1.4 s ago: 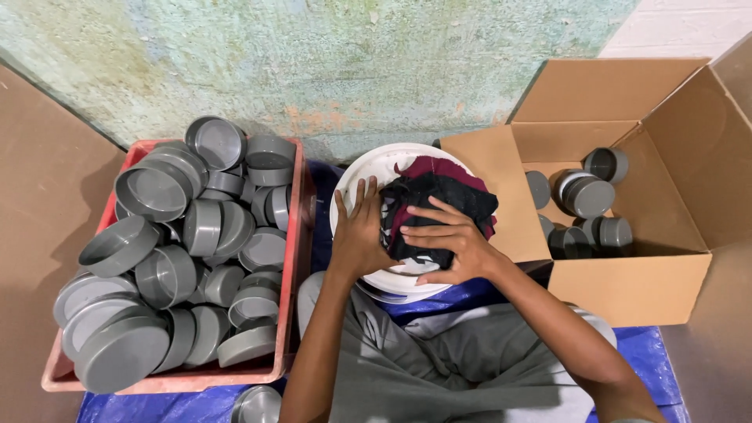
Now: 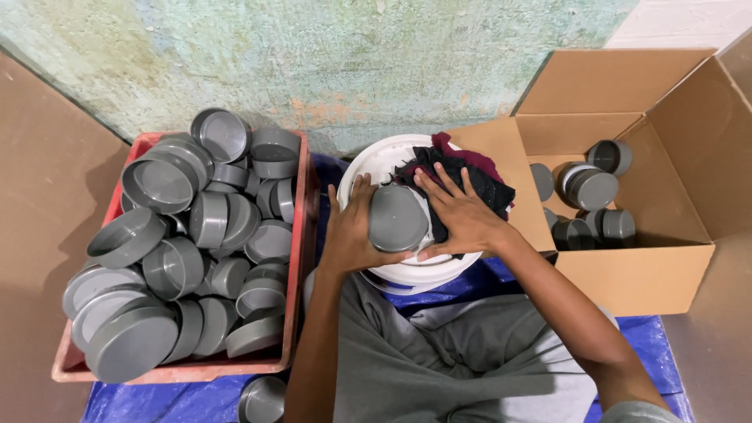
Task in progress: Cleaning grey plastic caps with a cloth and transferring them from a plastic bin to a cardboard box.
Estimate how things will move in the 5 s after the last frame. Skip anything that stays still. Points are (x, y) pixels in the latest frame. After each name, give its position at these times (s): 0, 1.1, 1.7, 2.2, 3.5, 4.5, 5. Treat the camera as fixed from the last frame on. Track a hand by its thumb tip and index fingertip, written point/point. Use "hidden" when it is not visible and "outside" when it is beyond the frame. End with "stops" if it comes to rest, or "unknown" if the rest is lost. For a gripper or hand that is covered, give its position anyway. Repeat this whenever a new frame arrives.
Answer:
grey plastic cap: (397, 219) (399, 220) (475, 183) (625, 159) (537, 180) (580, 185) (580, 185)
grey plastic cap: (157, 186) (157, 186) (157, 186) (157, 186) (157, 186) (157, 186) (191, 185)
left hand: (413, 260)/(378, 188) (406, 263)/(381, 179) (499, 234)/(491, 120) (629, 191)/(656, 109) (547, 168)/(573, 122) (199, 242)/(126, 182) (187, 222)/(139, 177)
right hand: (417, 265)/(415, 180) (414, 269)/(395, 162) (505, 232)/(518, 107) (647, 191)/(691, 112) (572, 179)/(596, 121) (212, 248)/(171, 172) unknown

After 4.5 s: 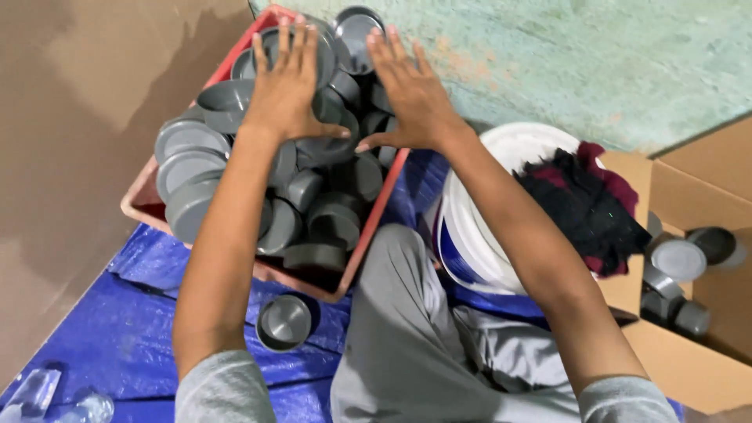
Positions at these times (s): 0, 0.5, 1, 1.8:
black and maroon cloth: (584, 209) (584, 209) (584, 209) (642, 242)
grey plastic cap: (280, 61) (327, 61) (375, 63) (547, 218)
left hand: (346, 137)/(311, 29) (323, 104)/(306, 26) (365, 99)/(351, 41) (583, 286)/(633, 199)

